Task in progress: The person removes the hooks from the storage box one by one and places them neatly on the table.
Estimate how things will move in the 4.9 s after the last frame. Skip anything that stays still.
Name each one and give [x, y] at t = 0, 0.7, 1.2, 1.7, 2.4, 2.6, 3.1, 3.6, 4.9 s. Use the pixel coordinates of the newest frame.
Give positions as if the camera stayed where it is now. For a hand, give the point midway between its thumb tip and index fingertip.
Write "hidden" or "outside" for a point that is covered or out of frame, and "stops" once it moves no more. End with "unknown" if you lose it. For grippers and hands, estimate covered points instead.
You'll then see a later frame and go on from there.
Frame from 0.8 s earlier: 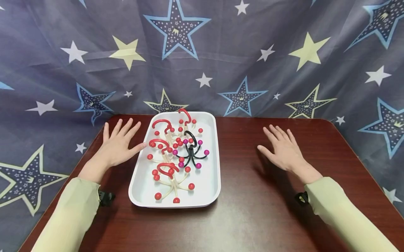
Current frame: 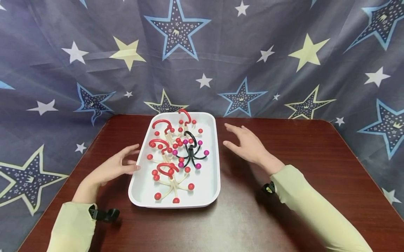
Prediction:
black hook with magenta balls: [191, 150] [191, 150] [191, 150] [193, 151] [207, 133] [216, 128] [237, 127] [241, 132] [243, 135]
right hand: [221, 133] [191, 137] [184, 138] [186, 134] [205, 112] [215, 106] [237, 107] [240, 114] [237, 114]

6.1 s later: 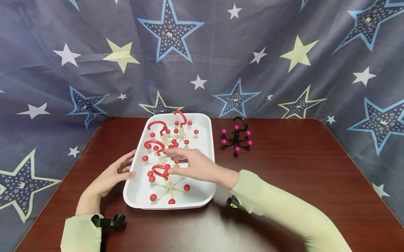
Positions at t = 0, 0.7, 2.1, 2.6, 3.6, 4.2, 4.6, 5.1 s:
cream hook with red handle and balls: [168, 183] [168, 183] [176, 161] [200, 150] [254, 140] [268, 139] [269, 139] [266, 141]
right hand: [163, 161] [154, 167] [169, 141] [195, 128] [254, 118] [268, 119] [270, 118] [266, 122]

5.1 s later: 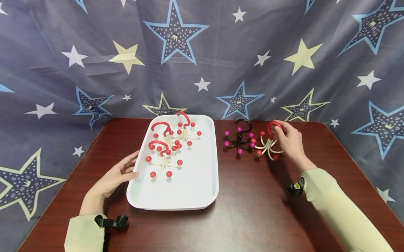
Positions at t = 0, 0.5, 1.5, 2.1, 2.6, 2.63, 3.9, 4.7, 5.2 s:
cream hook with red handle and balls: [164, 159] [164, 159] [164, 159] [164, 159] [164, 159] [164, 159] [168, 156] [189, 143] [216, 137]
right hand: [270, 124] [269, 124] [217, 118] [180, 121] [155, 135] [154, 136] [157, 137] [184, 120] [214, 112]

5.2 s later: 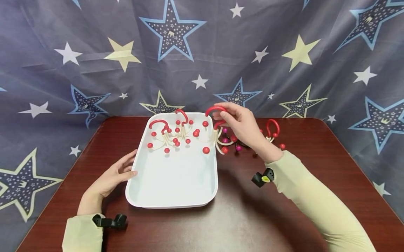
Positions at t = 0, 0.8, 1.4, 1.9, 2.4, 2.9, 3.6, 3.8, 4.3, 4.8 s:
cream hook with red handle and balls: [215, 134] [235, 143] [238, 153] [240, 156] [238, 152] stops
right hand: [213, 110] [232, 121] [235, 132] [237, 138] [235, 131] [212, 121] [179, 114] [172, 115] [160, 121] [159, 125]

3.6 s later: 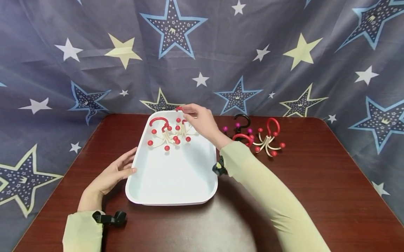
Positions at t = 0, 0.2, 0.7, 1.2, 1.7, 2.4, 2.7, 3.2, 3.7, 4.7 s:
cream hook with red handle and balls: [165, 135] [165, 135] [165, 135] [166, 135] [163, 136] [171, 130] [177, 134] [196, 141] [219, 149] [259, 158]
right hand: [179, 111] [173, 113] [160, 119] [160, 123] [158, 119] [169, 111] [178, 113] [200, 120] [225, 128] [270, 141]

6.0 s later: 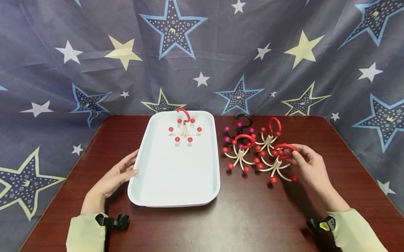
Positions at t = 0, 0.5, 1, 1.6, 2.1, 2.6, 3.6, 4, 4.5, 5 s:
cream hook with red handle and balls: [184, 127] [184, 127] [184, 127] [184, 127] [184, 127] [184, 128] [181, 128] [181, 129] [186, 129] [200, 137]
right hand: [286, 149] [276, 140] [244, 131] [211, 124] [194, 118] [183, 112] [179, 112] [178, 112] [186, 112] [203, 118]

